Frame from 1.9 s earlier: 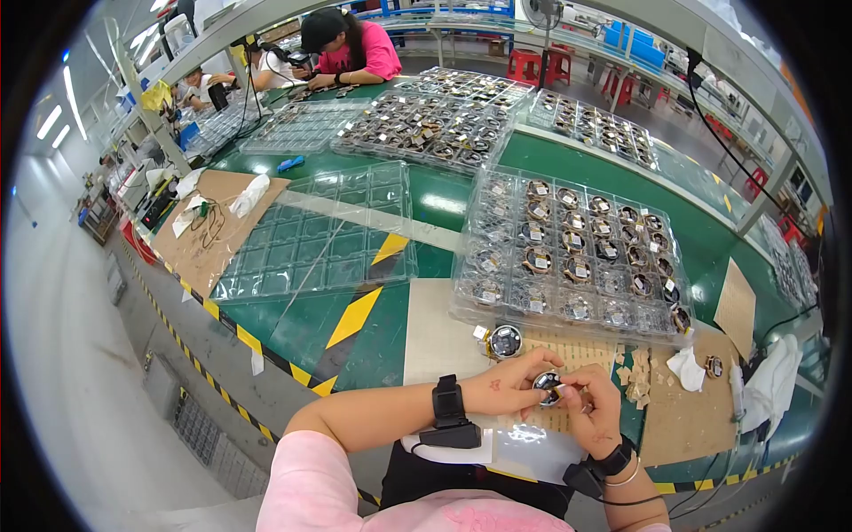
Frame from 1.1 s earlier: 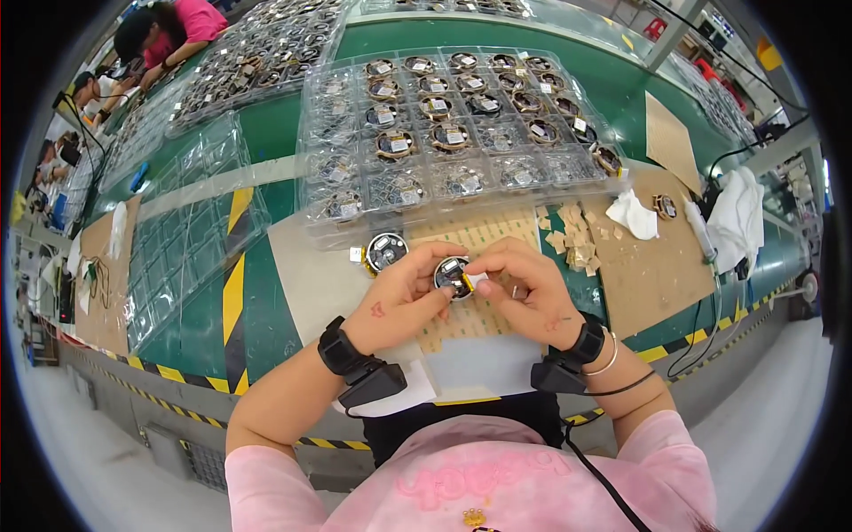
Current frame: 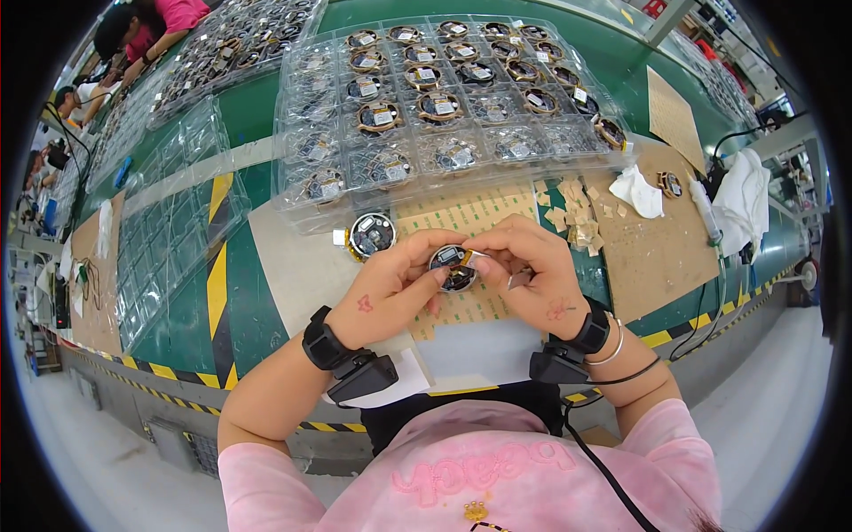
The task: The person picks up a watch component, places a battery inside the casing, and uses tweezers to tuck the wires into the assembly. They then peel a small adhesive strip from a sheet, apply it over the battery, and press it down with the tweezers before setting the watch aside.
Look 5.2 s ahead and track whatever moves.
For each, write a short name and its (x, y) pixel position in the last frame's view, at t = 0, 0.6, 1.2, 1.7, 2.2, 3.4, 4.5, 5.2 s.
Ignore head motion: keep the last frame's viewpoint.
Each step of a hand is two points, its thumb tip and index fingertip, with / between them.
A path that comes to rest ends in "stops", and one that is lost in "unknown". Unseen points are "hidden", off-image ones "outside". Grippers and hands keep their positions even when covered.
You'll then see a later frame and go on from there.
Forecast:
small silver battery with yellow tape: (475, 259) (476, 263) (436, 297) (438, 299) (439, 299) (444, 300) stops
metal tweezers: (520, 277) (528, 284) (539, 358) (530, 266) (532, 265) (530, 276) (524, 293) (523, 293)
right hand: (481, 262)/(472, 248) (484, 272)/(476, 253) (483, 328)/(469, 301) (508, 271)/(509, 270) (491, 286)/(491, 257) (488, 277)/(496, 265) (481, 283)/(490, 274) (480, 285)/(490, 273)

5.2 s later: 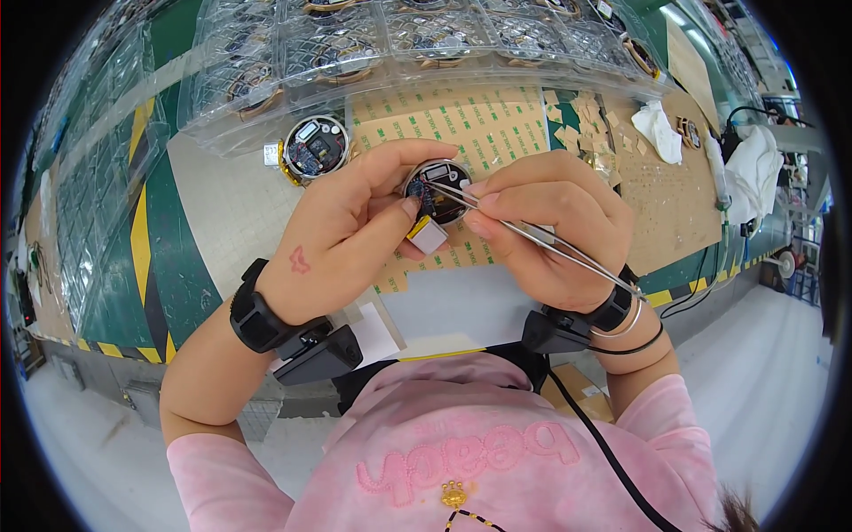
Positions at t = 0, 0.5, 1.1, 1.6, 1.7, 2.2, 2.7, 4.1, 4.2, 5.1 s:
small silver battery with yellow tape: (427, 235) (428, 237) (425, 239) (420, 238) (421, 240) (427, 244) (426, 244) (422, 241) (422, 240) (455, 197)
metal tweezers: (538, 238) (541, 234) (535, 246) (535, 237) (536, 238) (529, 258) (525, 264) (520, 259) (517, 260) (502, 271)
left hand: (407, 206)/(445, 149) (408, 207)/(445, 155) (406, 195)/(444, 155) (411, 185)/(442, 154) (411, 185)/(443, 154) (409, 196)/(446, 157) (407, 195)/(442, 160) (405, 183)/(437, 152) (406, 182)/(437, 152) (405, 175)/(435, 145)
right hand: (473, 221)/(493, 205) (478, 215)/(497, 205) (473, 221)/(489, 210) (474, 216)/(495, 206) (472, 220)/(493, 208) (471, 231)/(483, 220) (468, 239)/(476, 225) (463, 233)/(475, 217) (462, 236)/(474, 221) (465, 202)/(458, 179)

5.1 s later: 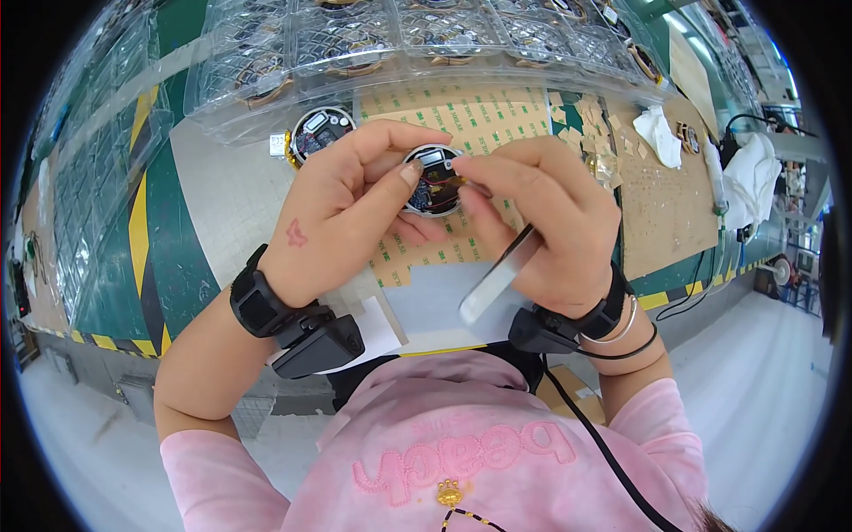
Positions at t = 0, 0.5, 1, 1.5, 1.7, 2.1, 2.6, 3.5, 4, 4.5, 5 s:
round silver watch casing: (434, 180) (443, 187) (439, 188) (435, 183) (437, 181) (438, 177) (421, 154) (422, 156) (437, 163) (433, 174) (431, 182)
small silver battery with yellow tape: (461, 191) (479, 169) (462, 185) (448, 180) (451, 182) (447, 176) (430, 159) (429, 159) (444, 165) (440, 173) (441, 182)
metal tweezers: (507, 265) (549, 172) (520, 185) (505, 173) (511, 167) (508, 162) (489, 190) (466, 205) (494, 137) (491, 142) (480, 153)
left hand: (413, 168)/(442, 140) (421, 178)/(446, 146) (422, 179)/(443, 147) (426, 175)/(444, 145) (424, 173)/(442, 144) (420, 170)/(441, 139) (407, 143)/(424, 116) (407, 147)/(427, 115) (414, 159)/(444, 121) (421, 181)/(454, 130) (422, 185)/(451, 139)
right hand: (471, 197)/(467, 173) (485, 186)/(494, 165) (465, 191)/(482, 168) (457, 184)/(471, 171) (460, 179)/(474, 167) (452, 171)/(467, 159) (455, 176)/(447, 152) (474, 179)/(455, 157) (454, 169)/(476, 163) (445, 191)/(457, 184) (442, 200)/(447, 177)

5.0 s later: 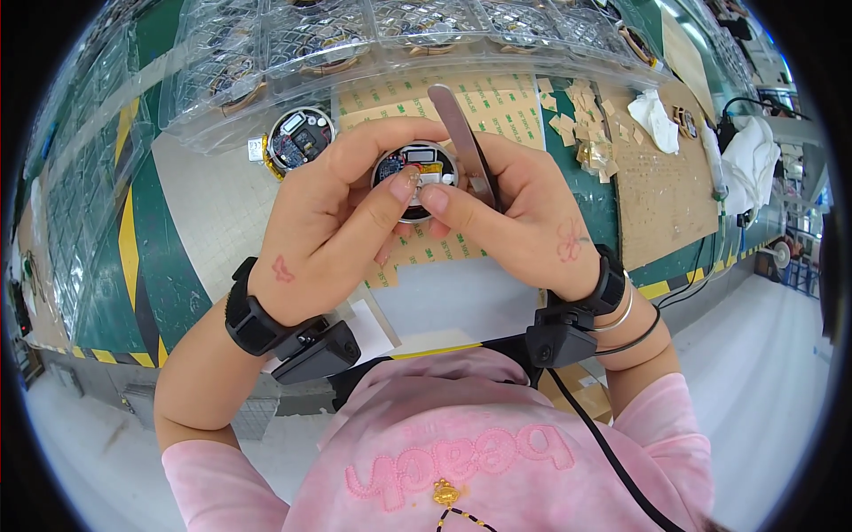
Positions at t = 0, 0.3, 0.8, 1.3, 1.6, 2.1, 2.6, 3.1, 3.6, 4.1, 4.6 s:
round silver watch casing: (415, 181) (409, 191) (413, 187) (411, 177) (383, 152) (401, 165) (404, 163) (399, 158) (398, 166) (411, 177) (414, 187)
small silver battery with yellow tape: (426, 180) (425, 187) (421, 183) (421, 181) (392, 148) (410, 162) (412, 161) (406, 155) (407, 166) (418, 180) (421, 191)
metal tweezers: (466, 148) (457, 162) (463, 156) (520, 118) (597, 148) (462, 306) (454, 300) (452, 291) (551, 200) (533, 171) (532, 177)
small gray adhesive strip: hidden hidden hidden hidden hidden (364, 304) (364, 304) (352, 306) (420, 195) (415, 145) (417, 155)
left hand: (405, 185)/(434, 135) (401, 192)/(432, 144) (394, 201)/(433, 138) (403, 191)/(433, 129) (402, 161)/(411, 111) (422, 174)/(430, 135) (423, 173)/(436, 130) (422, 166)/(431, 121) (420, 175)/(427, 134) (400, 172)/(430, 126) (394, 171)/(433, 139)
right hand: (428, 198)/(433, 173) (419, 212)/(411, 156) (422, 203)/(444, 199) (464, 152)/(453, 151) (576, 130)/(554, 134) (422, 319)/(412, 303) (413, 313)/(402, 296) (404, 315)/(394, 303) (532, 199)/(490, 191) (518, 169)/(496, 145) (529, 173)/(495, 153)

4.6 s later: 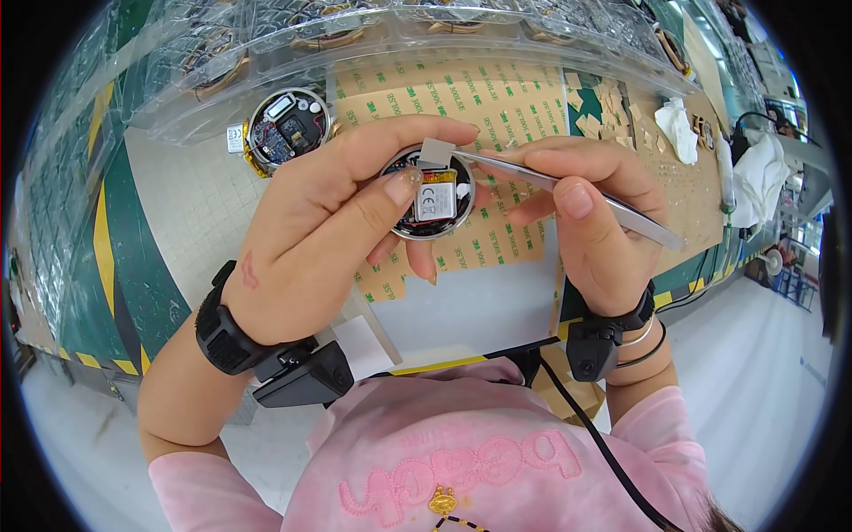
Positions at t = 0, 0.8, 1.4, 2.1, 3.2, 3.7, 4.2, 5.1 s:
metal tweezers: (570, 193) (564, 209) (562, 210) (559, 213) (537, 250) (532, 252) (537, 250) (537, 241)
small gray adhesive strip: (435, 154) (428, 167) (426, 170) (425, 170) (410, 161) (407, 160) (409, 162) (415, 163)
right hand: (569, 191)/(527, 158) (551, 211)/(524, 174) (543, 218)/(521, 174) (530, 223)/(515, 176) (504, 238)/(501, 208) (503, 240)/(502, 210) (499, 235)/(501, 202) (500, 236)/(493, 198)

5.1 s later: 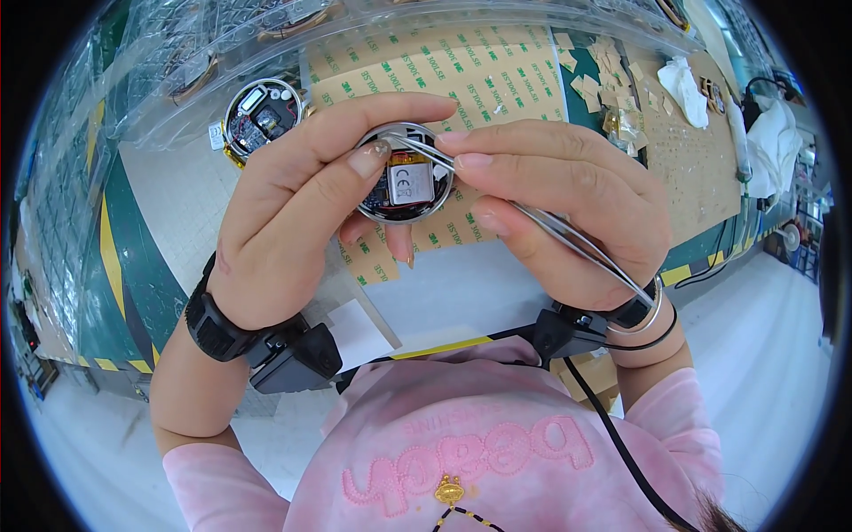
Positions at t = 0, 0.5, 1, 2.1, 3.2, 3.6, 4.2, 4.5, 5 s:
round silver watch casing: (403, 173) (402, 172) (405, 173) (407, 175) outside outside outside outside outside
small silver battery with yellow tape: (410, 180) (411, 177) (415, 179) (415, 178) outside outside hidden hidden hidden
metal tweezers: (526, 210) (532, 206) (538, 215) (548, 218) (510, 178) (487, 186) (462, 198) (473, 204) (458, 205)
left hand: (367, 148)/(426, 109) (369, 146)/(423, 106) (364, 159)/(425, 104) (365, 168)/(435, 106) outside outside outside outside outside
right hand: (488, 207)/(469, 165) (502, 197)/(482, 161) (504, 207)/(490, 170) (506, 213)/(501, 175) (446, 146)/(440, 108) (429, 168)/(434, 137) (414, 192)/(409, 156) (424, 194)/(425, 169) (416, 188)/(413, 171)

